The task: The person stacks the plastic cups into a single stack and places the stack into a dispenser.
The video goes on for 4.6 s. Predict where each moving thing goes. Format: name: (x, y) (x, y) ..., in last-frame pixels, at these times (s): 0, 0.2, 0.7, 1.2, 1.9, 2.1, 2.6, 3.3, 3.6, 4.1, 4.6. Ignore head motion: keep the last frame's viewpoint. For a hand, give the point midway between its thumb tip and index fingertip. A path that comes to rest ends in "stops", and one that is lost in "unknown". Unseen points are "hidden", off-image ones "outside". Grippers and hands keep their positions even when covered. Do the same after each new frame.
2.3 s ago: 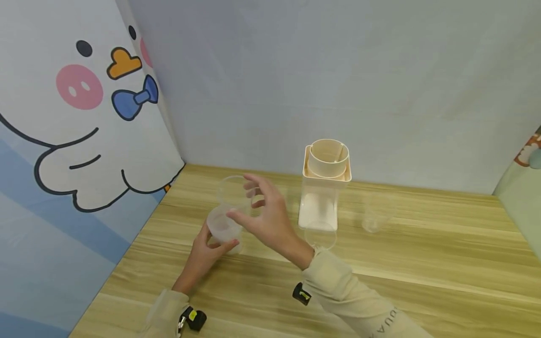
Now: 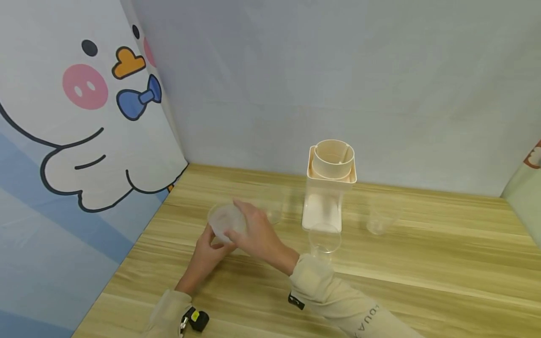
right hand: (228, 212) (230, 214) (236, 217) (243, 220) (260, 225) (268, 226) (284, 228) (300, 234) (309, 234) (319, 234) (318, 235)

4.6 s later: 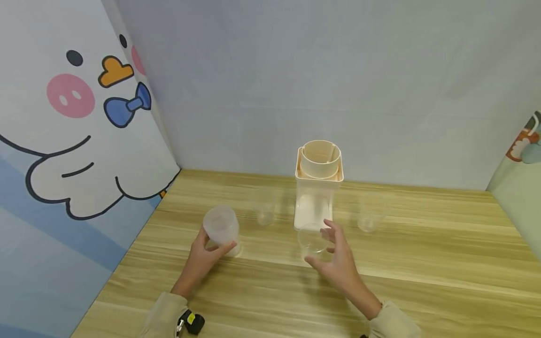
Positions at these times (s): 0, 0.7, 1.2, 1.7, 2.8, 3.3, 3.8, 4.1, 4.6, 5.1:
clear plastic cup: (314, 243) (310, 241) (304, 238) (300, 235) (287, 219) (275, 213) (258, 208) (248, 204) (231, 198) (219, 205)
right hand: (309, 234) (304, 232) (299, 231) (294, 227) (283, 213) (274, 208) (256, 201) (247, 198) (230, 193) (218, 198)

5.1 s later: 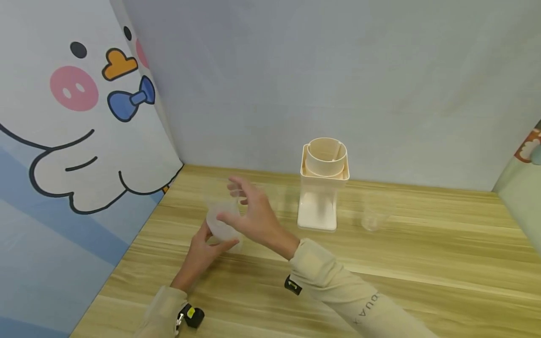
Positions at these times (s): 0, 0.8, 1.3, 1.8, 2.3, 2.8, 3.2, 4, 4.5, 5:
clear plastic cup: (224, 202) (222, 219) (223, 221) (223, 221) hidden hidden hidden hidden hidden hidden
right hand: (222, 195) (222, 207) (226, 212) (234, 212) (251, 207) (265, 203) (268, 200) (264, 194) (264, 198) (266, 198)

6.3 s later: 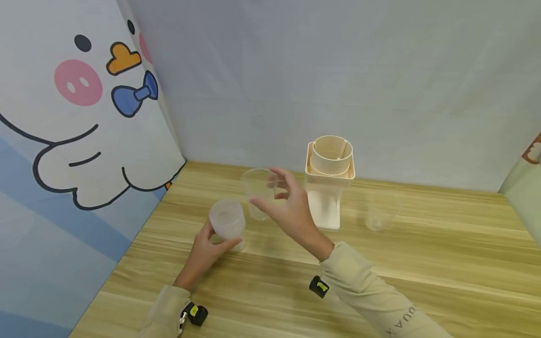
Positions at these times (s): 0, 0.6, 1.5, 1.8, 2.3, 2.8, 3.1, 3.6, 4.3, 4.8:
clear plastic cup: (260, 192) (239, 188) (224, 196) (223, 201) (227, 216) (229, 218) (229, 219) hidden hidden hidden
right hand: (258, 183) (238, 179) (223, 188) (222, 194) (225, 205) (230, 208) (237, 211) (257, 215) (286, 225) (308, 229)

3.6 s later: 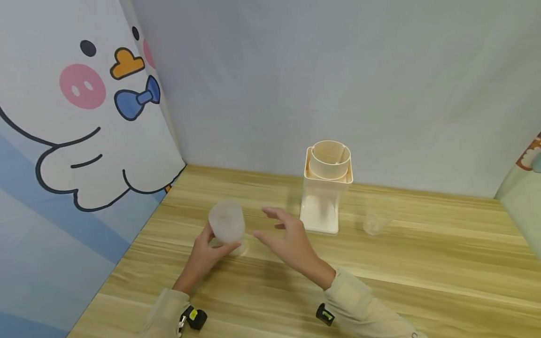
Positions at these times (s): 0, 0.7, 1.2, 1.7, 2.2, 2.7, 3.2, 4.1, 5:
clear plastic cup: (377, 216) (377, 216) (377, 216) (377, 216) (377, 216) (377, 216) (377, 216) (367, 219) (340, 223)
right hand: (255, 218) (284, 228) (306, 233) (332, 233) (354, 233) (370, 225) (367, 210) (356, 212) (328, 215)

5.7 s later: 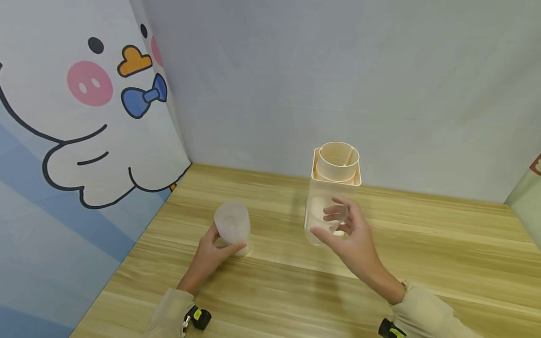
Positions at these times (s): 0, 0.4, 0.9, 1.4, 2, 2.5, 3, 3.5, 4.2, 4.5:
stack of translucent plastic cups: (233, 226) (234, 227) (233, 227) (233, 227) (234, 226) (232, 227) (236, 225) (244, 226) (261, 218) (268, 213)
clear plastic cup: (325, 220) (309, 212) (276, 197) (248, 188) (232, 217) (230, 221) hidden hidden hidden hidden
left hand: (236, 225) (235, 225) (236, 225) (235, 225) (236, 225) (231, 225) (234, 220) (241, 219) (258, 212) (265, 208)
right hand: (317, 212) (301, 206) (273, 188) (247, 179) (232, 206) (235, 212) (241, 216) (250, 216) (267, 209) (274, 205)

